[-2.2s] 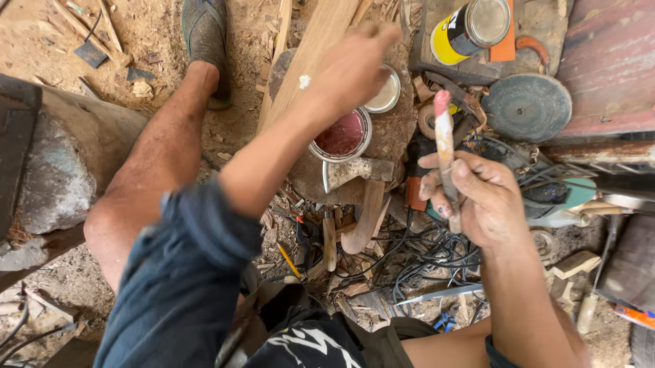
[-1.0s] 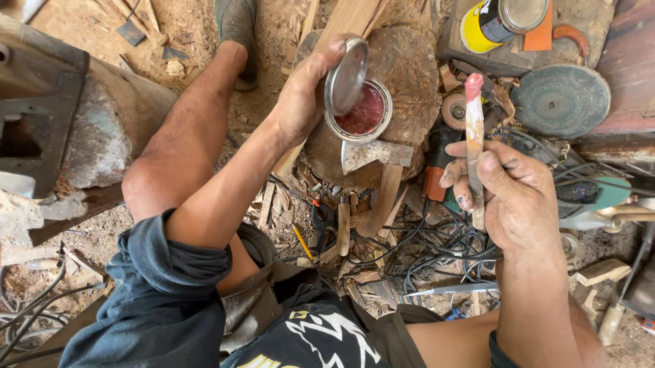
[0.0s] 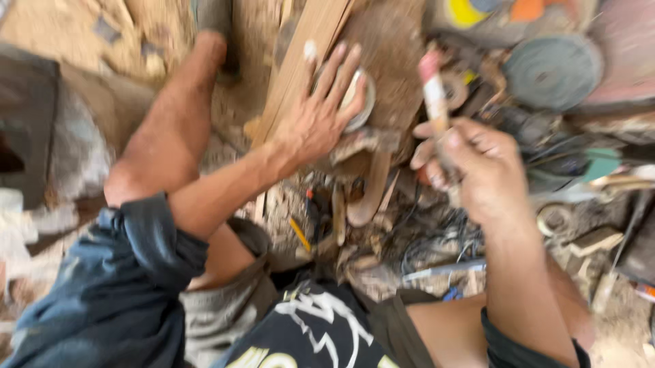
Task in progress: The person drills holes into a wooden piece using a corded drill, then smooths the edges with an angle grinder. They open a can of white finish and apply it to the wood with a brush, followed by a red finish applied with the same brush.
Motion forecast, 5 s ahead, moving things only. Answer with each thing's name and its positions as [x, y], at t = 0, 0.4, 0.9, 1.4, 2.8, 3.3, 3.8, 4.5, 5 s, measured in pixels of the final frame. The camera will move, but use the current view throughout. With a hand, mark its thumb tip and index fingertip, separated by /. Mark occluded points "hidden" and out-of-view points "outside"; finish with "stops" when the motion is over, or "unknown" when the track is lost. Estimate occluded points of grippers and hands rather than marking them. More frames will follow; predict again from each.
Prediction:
wooden mixing stick with pink tip: [441, 125] [556, 128] [633, 133] [584, 117] [422, 120] [426, 109] [394, 138] [397, 122] [395, 132]
round metal can lid: [354, 99] [404, 58] [486, 4] outside outside outside hidden hidden hidden
blue-labelled epoxy can of red paste: [354, 110] [417, 72] [470, 25] outside stops
flat wooden plank with a dab of paste: [304, 63] [304, 63] [304, 63] [288, 92] [375, 104] [377, 115] [368, 127] stops
left hand: [366, 136]/[364, 77] [393, 102]/[427, 32] unknown
right hand: [450, 130]/[424, 130] [574, 127]/[531, 121] outside/[602, 130] [595, 128]/[559, 126] [425, 137]/[424, 114] [436, 130]/[433, 108] [400, 150]/[399, 140] [408, 136]/[405, 122] [401, 144]/[398, 132]

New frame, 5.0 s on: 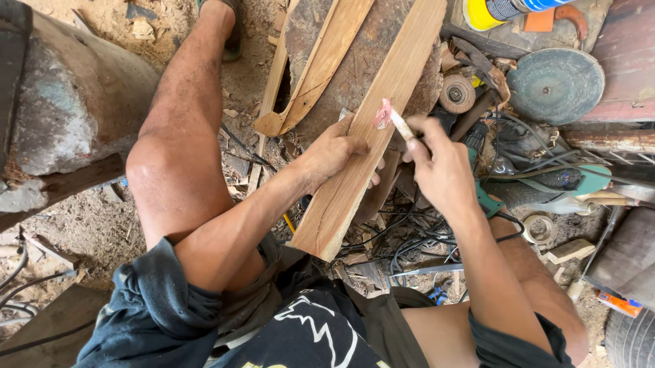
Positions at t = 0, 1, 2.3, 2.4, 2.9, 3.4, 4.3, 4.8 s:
wooden mixing stick with pink tip: [406, 133] [392, 151] [417, 130] [408, 118] [395, 126] [384, 133] [380, 140] [387, 130]
flat wooden plank with a dab of paste: [374, 125] [369, 125] [369, 119] [368, 118] [366, 117] [363, 121] [361, 114] [358, 116]
left hand: [365, 148]/[372, 122] [364, 145]/[369, 117] [363, 140]/[366, 109] [363, 139]/[368, 110] [360, 139]/[365, 111] [355, 132]/[363, 123] [351, 136]/[353, 113] [351, 135]/[348, 109]
right hand: [412, 146]/[409, 133] [399, 161]/[399, 150] [422, 142]/[416, 136] [413, 130]/[414, 122] [394, 142]/[397, 142] [389, 154]/[384, 141] [382, 150]/[386, 142] [398, 148]/[393, 143]

